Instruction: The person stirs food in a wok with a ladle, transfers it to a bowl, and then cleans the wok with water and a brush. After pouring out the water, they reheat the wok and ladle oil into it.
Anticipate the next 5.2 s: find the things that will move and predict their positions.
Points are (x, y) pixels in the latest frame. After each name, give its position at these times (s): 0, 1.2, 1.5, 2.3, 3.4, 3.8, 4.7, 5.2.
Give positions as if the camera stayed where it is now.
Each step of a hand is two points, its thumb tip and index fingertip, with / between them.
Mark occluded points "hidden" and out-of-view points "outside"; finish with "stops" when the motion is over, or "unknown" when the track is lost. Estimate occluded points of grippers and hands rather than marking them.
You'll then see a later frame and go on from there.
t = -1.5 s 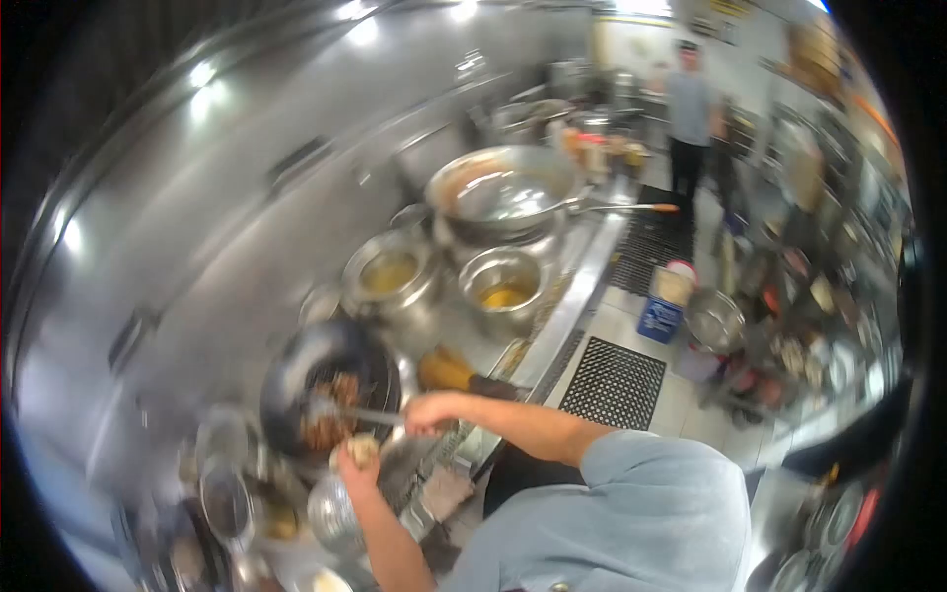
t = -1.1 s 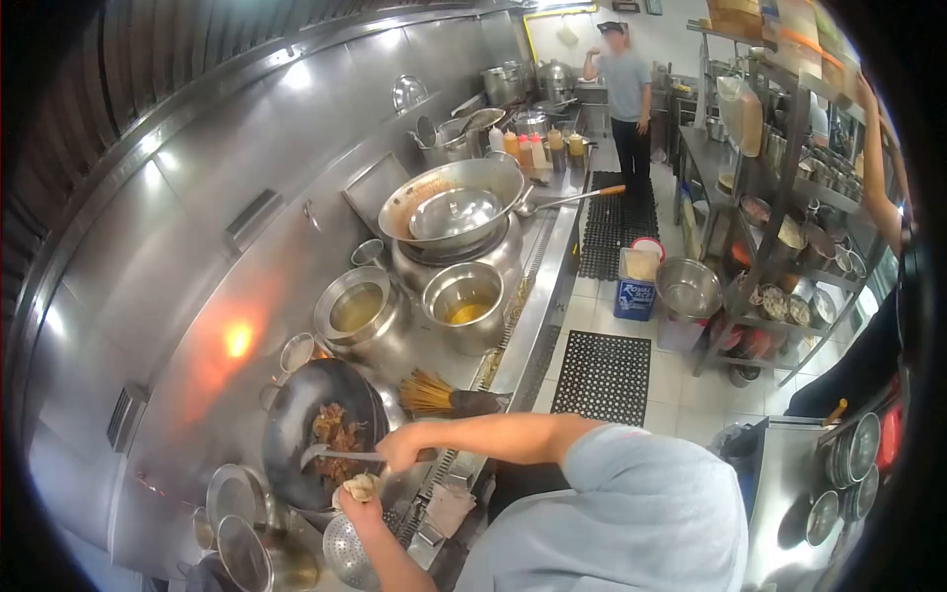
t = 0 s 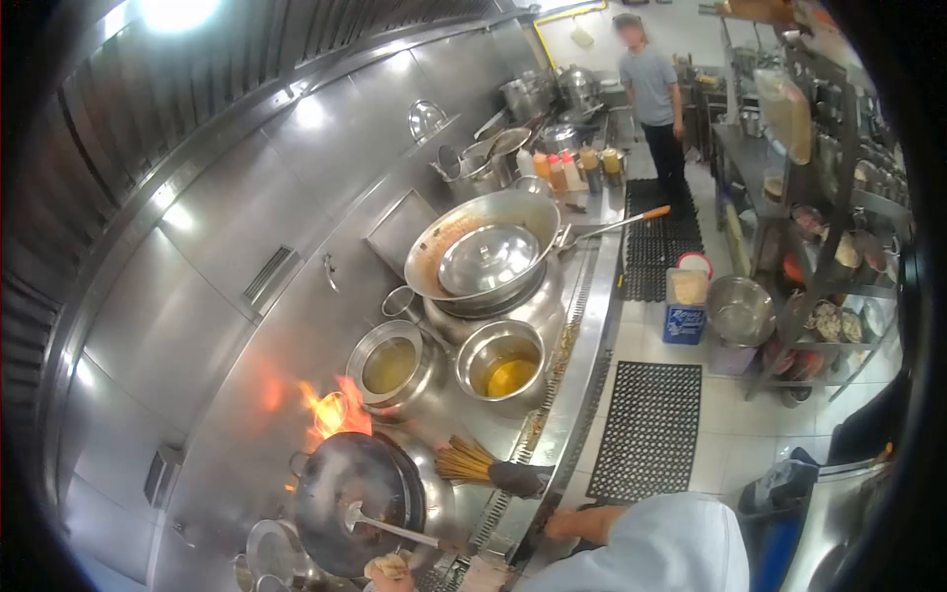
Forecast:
beige cloth: (389, 567) (391, 566) (393, 566) (394, 566) (393, 565) (393, 564) (395, 561) (403, 582)
left hand: (373, 562)/(383, 568) (393, 559)/(396, 562) (395, 561)/(398, 563) (388, 561)/(389, 565) (379, 557)/(386, 555) (380, 556)/(389, 555) (380, 554)/(390, 554) (382, 571)/(393, 567)
right hand: (554, 538)/(555, 534) (558, 530)/(554, 530) (556, 528)/(552, 526) (558, 530)/(553, 529) (518, 544)/(536, 545) (433, 561)/(412, 535) (457, 554)/(425, 528) (458, 554)/(426, 527)

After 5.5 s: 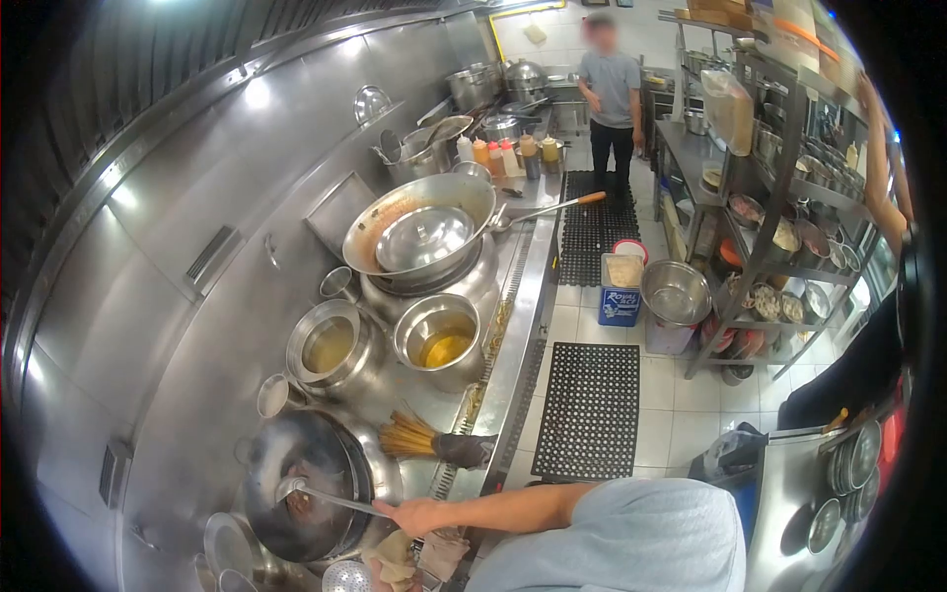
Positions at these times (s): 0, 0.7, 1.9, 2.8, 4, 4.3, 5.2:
beige cloth: (389, 556) (394, 560) (347, 540) stops
left hand: (377, 556)/(387, 552) (381, 553)/(391, 547) (328, 534)/(336, 532) (328, 535)/(337, 533) (329, 535)/(337, 533) stops

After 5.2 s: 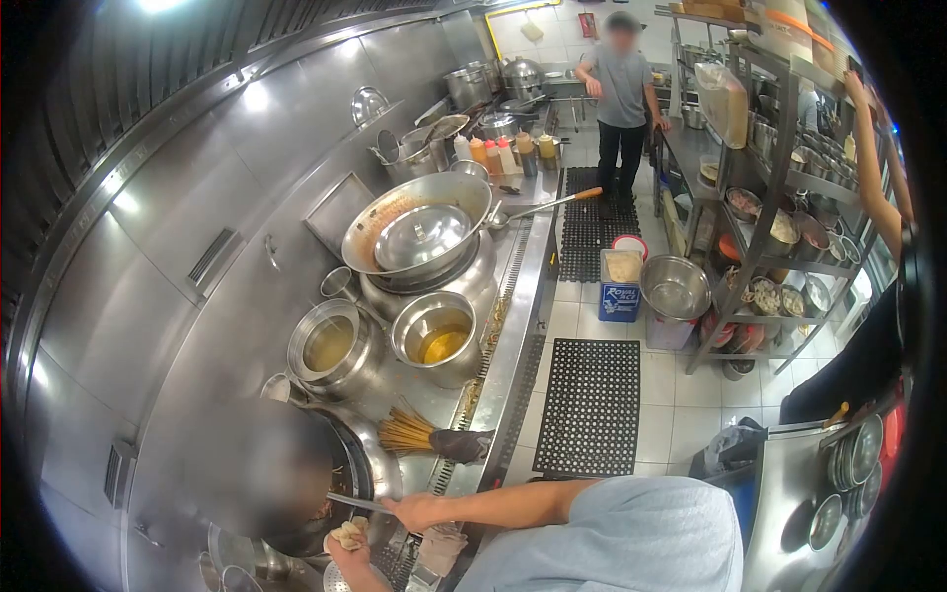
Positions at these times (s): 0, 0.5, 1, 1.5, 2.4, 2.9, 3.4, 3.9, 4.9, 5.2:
long steel ladle: (351, 500) (350, 500) (349, 498) (348, 499) (355, 500) (354, 499) (353, 500) (383, 495) (318, 470) (310, 481)
beige cloth: (348, 536) (348, 536) (368, 565) (373, 561) (349, 533) (348, 532) (350, 533) (352, 533) (345, 537) (353, 551)
left hand: (329, 529)/(343, 524) (328, 529)/(341, 524) (358, 561)/(363, 555) (373, 566)/(369, 559) (328, 525)/(338, 526) (328, 527)/(338, 524) (330, 526)/(339, 524) (362, 524)/(364, 527) (331, 528)/(336, 527) (334, 546)/(346, 537)
right hand: (409, 522)/(382, 500) (410, 522)/(384, 500) (412, 519)/(393, 503) (412, 518)/(393, 502) (420, 518)/(399, 500) (422, 516)/(403, 500) (422, 516)/(403, 501) (443, 487)/(423, 475) (382, 474)/(359, 457) (352, 498)/(344, 486)

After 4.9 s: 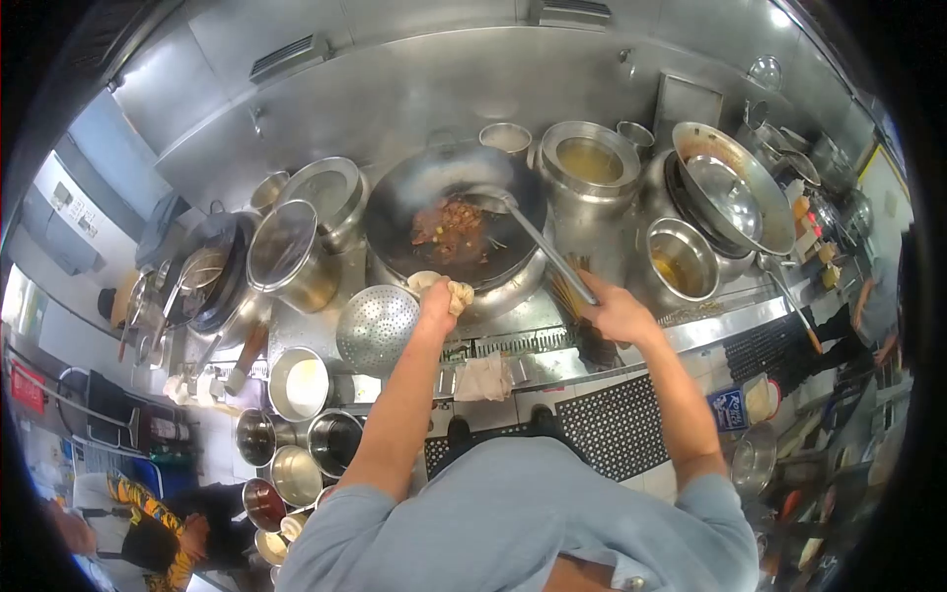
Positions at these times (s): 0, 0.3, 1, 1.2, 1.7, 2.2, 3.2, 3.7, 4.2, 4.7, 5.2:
long steel ladle: (539, 238) (500, 230) (533, 277) (558, 285) (550, 299) (556, 304) (566, 313) (556, 251) (538, 272) (548, 307) (543, 311)
beige cloth: (448, 293) (449, 314) (449, 311) (458, 294) (462, 296) (451, 290) (463, 274) (442, 323) (447, 342) (448, 298) (438, 291)
left hand: (448, 276)/(454, 279) (443, 294)/(458, 298) (427, 287)/(459, 297) (441, 268)/(466, 277) (445, 273)/(463, 280) (446, 269)/(454, 275) (456, 266)/(462, 260) (428, 298)/(441, 304) (427, 328)/(460, 316) (436, 274)/(450, 285) (438, 272)/(442, 281)
right hand: (585, 308)/(579, 272) (516, 284)/(514, 266) (566, 347)/(559, 303) (566, 373)/(573, 329) (559, 383)/(566, 341) (567, 392)/(569, 352) (567, 368)/(575, 338) (568, 359)/(564, 323) (543, 365)/(543, 350) (554, 389)/(554, 371) (552, 393)/(553, 376)

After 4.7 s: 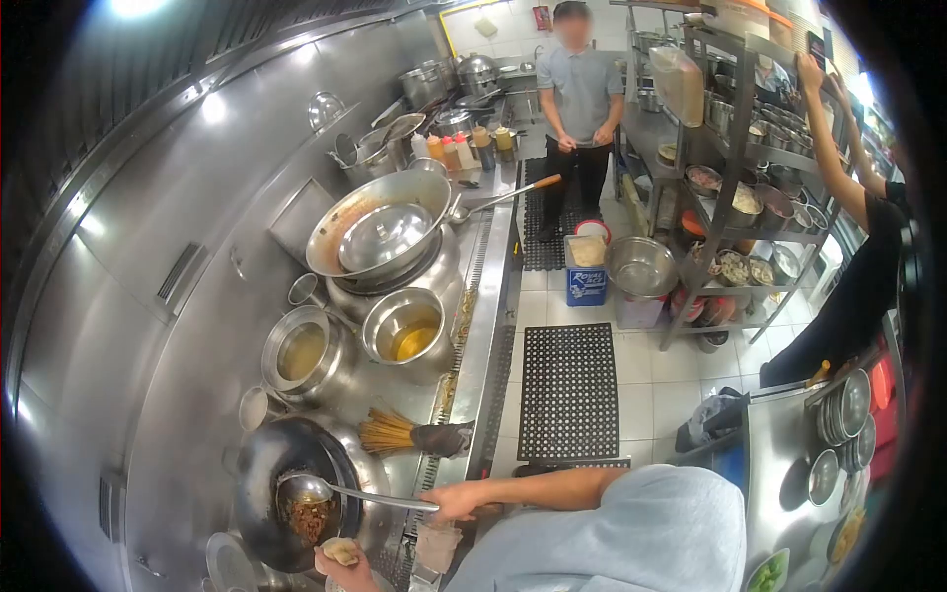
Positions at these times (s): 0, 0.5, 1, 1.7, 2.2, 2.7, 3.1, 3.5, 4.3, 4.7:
beige cloth: (340, 551) (337, 550) (337, 546) (338, 545) (338, 546) (339, 546) (338, 545) (358, 570) (390, 556) (391, 555)
left hand: (316, 549)/(331, 543) (321, 542)/(329, 543) (324, 541)/(331, 542) (321, 541)/(328, 535) (322, 540)/(328, 537) (322, 540)/(328, 538) (319, 540)/(325, 537) (337, 561)/(348, 552) (372, 549)/(381, 540) (390, 557)/(375, 554)

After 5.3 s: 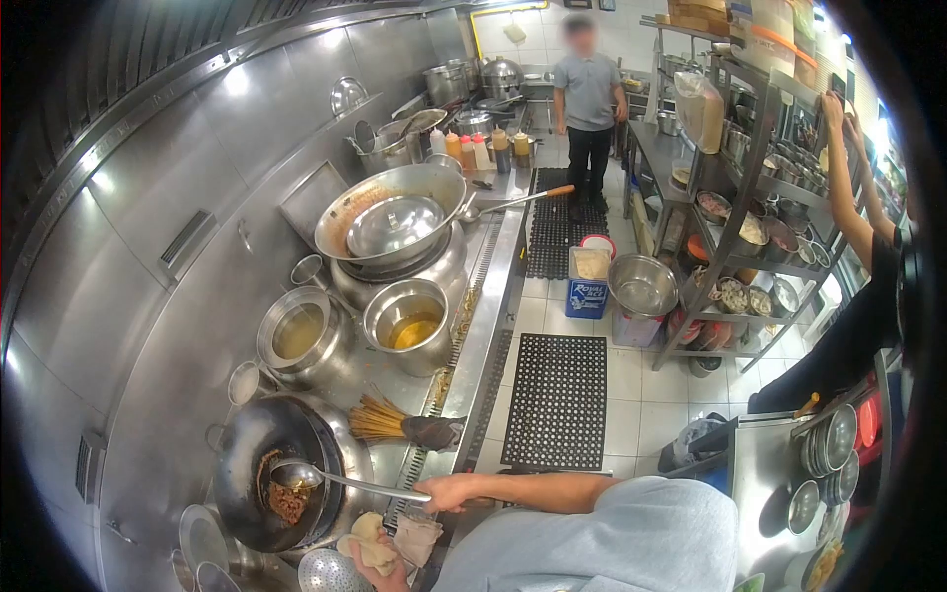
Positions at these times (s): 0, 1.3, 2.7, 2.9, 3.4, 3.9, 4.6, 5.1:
beige cloth: (370, 543) (372, 541) (374, 541) (374, 541) (373, 542) (373, 543) (322, 535) (317, 539)
left hand: (350, 541)/(368, 527) (388, 545)/(357, 536) (362, 537)/(372, 528) (350, 539)/(375, 526) (350, 537)/(375, 524) (350, 540)/(375, 527) (292, 538)/(311, 520) (288, 542)/(312, 528)

